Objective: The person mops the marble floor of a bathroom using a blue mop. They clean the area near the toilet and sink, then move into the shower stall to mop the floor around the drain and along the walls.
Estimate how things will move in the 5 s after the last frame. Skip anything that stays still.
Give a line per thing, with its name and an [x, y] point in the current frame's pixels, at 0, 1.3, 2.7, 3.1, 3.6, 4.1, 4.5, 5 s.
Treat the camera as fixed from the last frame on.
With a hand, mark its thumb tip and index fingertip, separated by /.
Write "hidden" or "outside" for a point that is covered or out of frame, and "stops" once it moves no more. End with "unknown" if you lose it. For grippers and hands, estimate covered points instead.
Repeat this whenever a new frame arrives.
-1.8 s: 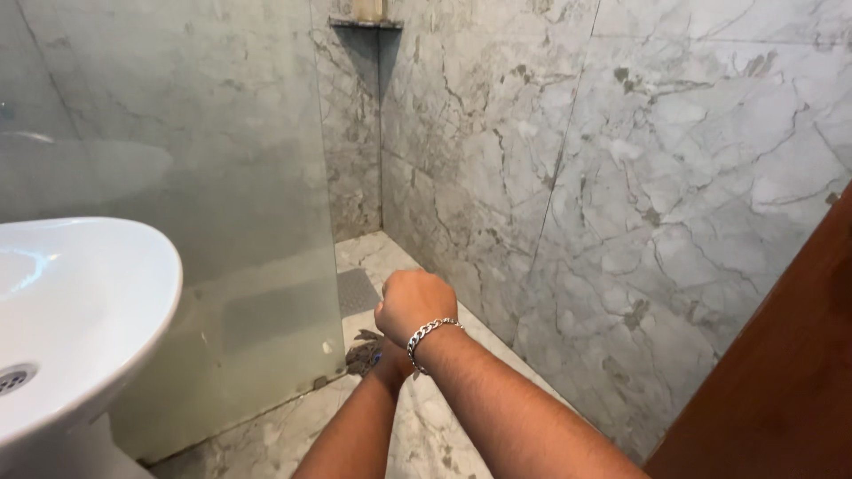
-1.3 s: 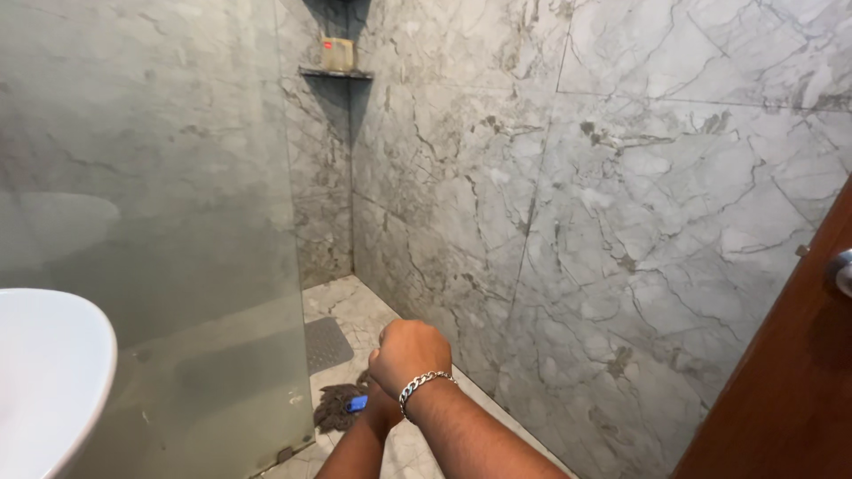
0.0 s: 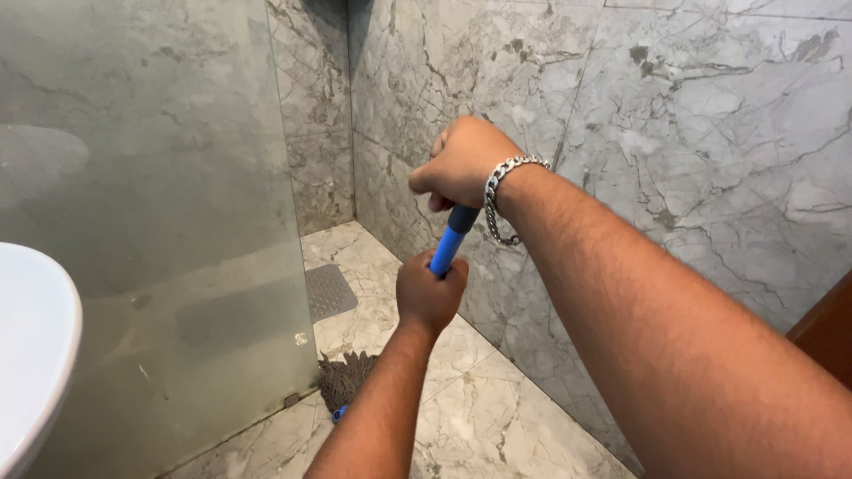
blue-handled string mop: [347, 387] [404, 394] [341, 331] [389, 369] [403, 386] [399, 355] [395, 334] [351, 299]
left hand: [459, 257]/[451, 280] [436, 306]/[426, 326] [402, 293]/[397, 270] [390, 306]/[392, 319] [416, 294]/[411, 309] [416, 307]/[413, 305] [414, 301]/[413, 286] [432, 288]/[438, 277]
right hand: [417, 184]/[436, 193] [417, 183]/[428, 183] [342, 254]/[373, 277] [324, 211]/[355, 239] [355, 159]/[384, 194] [355, 206]/[386, 230] [361, 203]/[382, 227] [385, 238]/[413, 257]

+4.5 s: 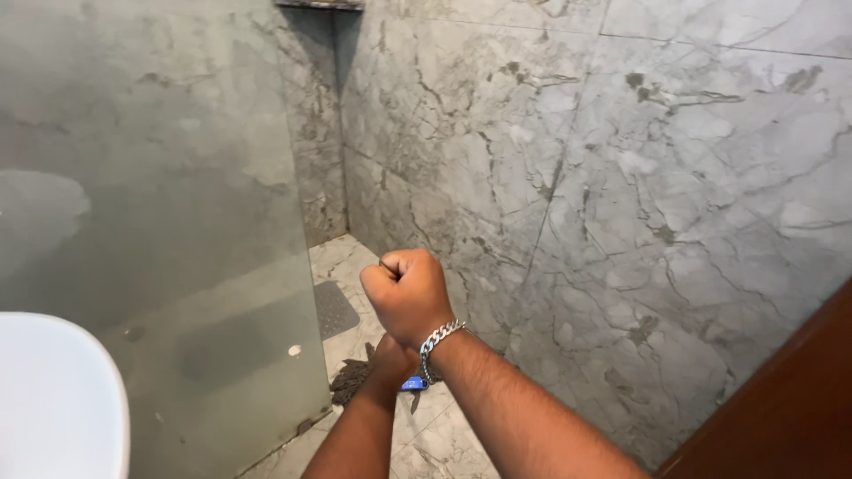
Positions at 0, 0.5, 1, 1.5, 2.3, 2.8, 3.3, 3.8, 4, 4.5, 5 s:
blue-handled string mop: [411, 383] [369, 360] [376, 384] [464, 455] [453, 433] [484, 443] [432, 384] [472, 392] [470, 401] [473, 443] [478, 443]
left hand: [422, 337]/[419, 320] [444, 334]/[447, 320] [455, 343]/[451, 336] [506, 335]/[490, 341] [481, 329]/[472, 342] [494, 321]/[490, 326] [504, 336]/[498, 321] [502, 318]/[501, 314] [489, 311]/[483, 319] [493, 288]/[489, 310] [482, 289]/[477, 312]
right hand: [375, 274]/[398, 297] [401, 305]/[430, 323] [423, 299]/[452, 323] [500, 188]/[519, 222] [459, 204]/[472, 237] [469, 252]/[484, 284] [470, 313]/[498, 338] [474, 262]/[493, 289] [469, 243]/[479, 275] [478, 183]/[485, 220] [460, 188]/[473, 222]

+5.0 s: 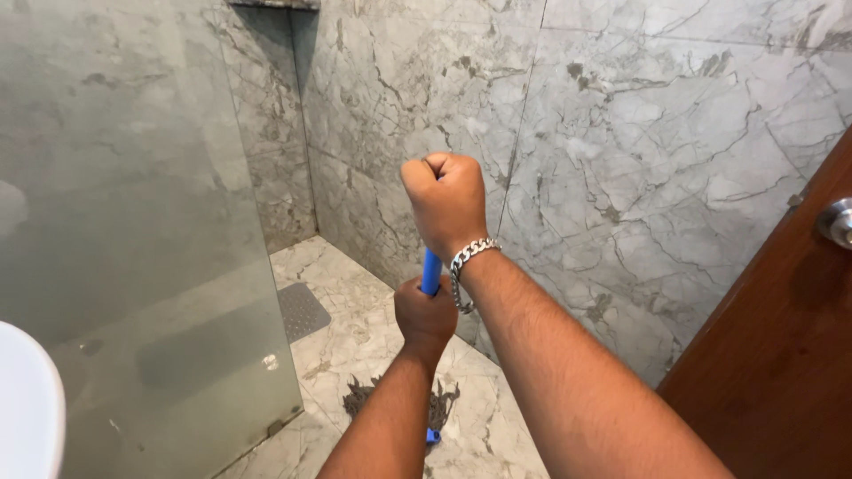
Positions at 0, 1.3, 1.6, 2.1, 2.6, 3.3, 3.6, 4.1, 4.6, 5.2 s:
blue-handled string mop: [437, 415] [427, 381] [426, 409] [434, 423] [436, 403] [367, 358] [373, 351] [410, 403] [397, 405] [380, 389]
left hand: [444, 273]/[440, 296] [450, 303]/[447, 310] [445, 278]/[440, 299] [442, 277]/[441, 293] [449, 268]/[444, 284] [439, 313]/[437, 311] [442, 317]/[436, 298] [423, 284]/[416, 303] [415, 296]/[416, 317] [395, 302]/[397, 320]
right hand: [414, 169]/[426, 202] [418, 235]/[434, 263] [418, 177]/[429, 210] [423, 157]/[437, 192] [435, 163]/[452, 191] [403, 269]/[425, 291] [407, 286]/[427, 306] [393, 192]/[409, 225] [373, 206]/[397, 235] [335, 195]/[361, 243]

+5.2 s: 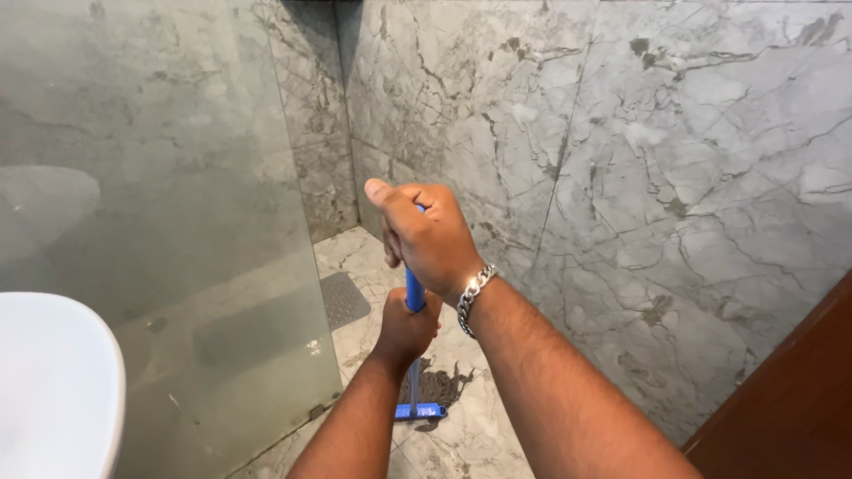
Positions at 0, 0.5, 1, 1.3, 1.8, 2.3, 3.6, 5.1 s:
blue-handled string mop: [415, 389] [435, 324] [382, 341] [419, 380] [412, 445] [411, 431] [361, 341] [425, 445]
left hand: [433, 298]/[435, 317] [406, 307]/[410, 312] [457, 304]/[454, 289] [442, 298]/[440, 314] [429, 288]/[428, 313] [419, 287]/[420, 309] [409, 280]/[413, 265] [450, 295]/[446, 319]
right hand: [372, 189]/[398, 239] [355, 315]/[387, 340] [402, 259]/[427, 284] [397, 225]/[424, 259] [376, 180]/[398, 221] [363, 178]/[386, 221] [361, 255]/[379, 277] [411, 199]/[429, 240]

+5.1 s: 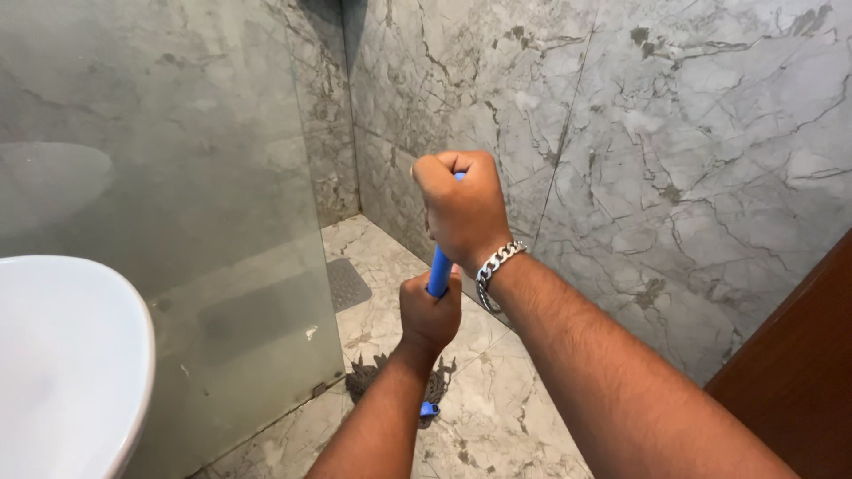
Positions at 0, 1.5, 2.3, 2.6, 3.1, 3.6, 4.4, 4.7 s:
blue-handled string mop: [430, 402] [433, 368] [463, 369] [472, 328] [475, 289] [462, 286] [439, 341] [427, 374]
left hand: [455, 268]/[450, 292] [462, 292]/[459, 303] [546, 299]/[538, 312] [545, 295]/[545, 303] [540, 279]/[538, 275] [528, 261]/[527, 259] [520, 271]/[514, 288] [524, 273]/[516, 294]
right hand: [423, 168]/[439, 206] [413, 213]/[436, 244] [528, 225]/[555, 258] [527, 240]/[548, 267] [516, 239]/[536, 263] [505, 209]/[518, 229] [513, 187]/[524, 216] [519, 172]/[529, 207]

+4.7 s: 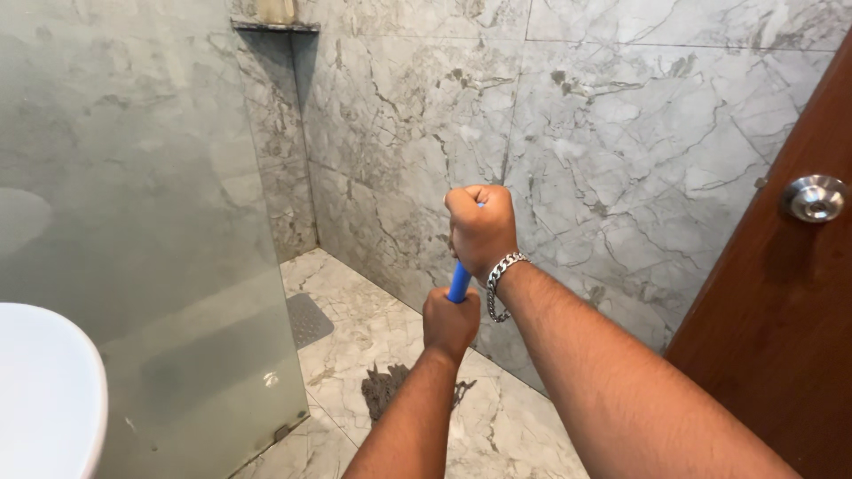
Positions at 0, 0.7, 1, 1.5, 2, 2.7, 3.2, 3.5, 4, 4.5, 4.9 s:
blue-handled string mop: [385, 390] [397, 377] [403, 369] [402, 328] [395, 302] [371, 337] [356, 377] [338, 395] [398, 401] [336, 375] [344, 340]
left hand: [468, 288]/[463, 308] [459, 298]/[458, 310] [466, 303]/[463, 311] [462, 303]/[458, 305] [441, 301]/[438, 304] [439, 286]/[434, 298] [442, 289]/[439, 300] [425, 292]/[423, 306] [413, 296]/[413, 312] [400, 315]/[399, 328] [402, 307]/[398, 315]
right hand: [450, 199]/[461, 229] [449, 213]/[460, 246] [454, 238]/[473, 264] [461, 259]/[473, 284] [432, 261]/[441, 282] [427, 226]/[435, 242] [426, 206]/[442, 220] [397, 202]/[419, 219] [385, 206]/[399, 231] [366, 275]/[382, 297] [373, 270]/[388, 291]

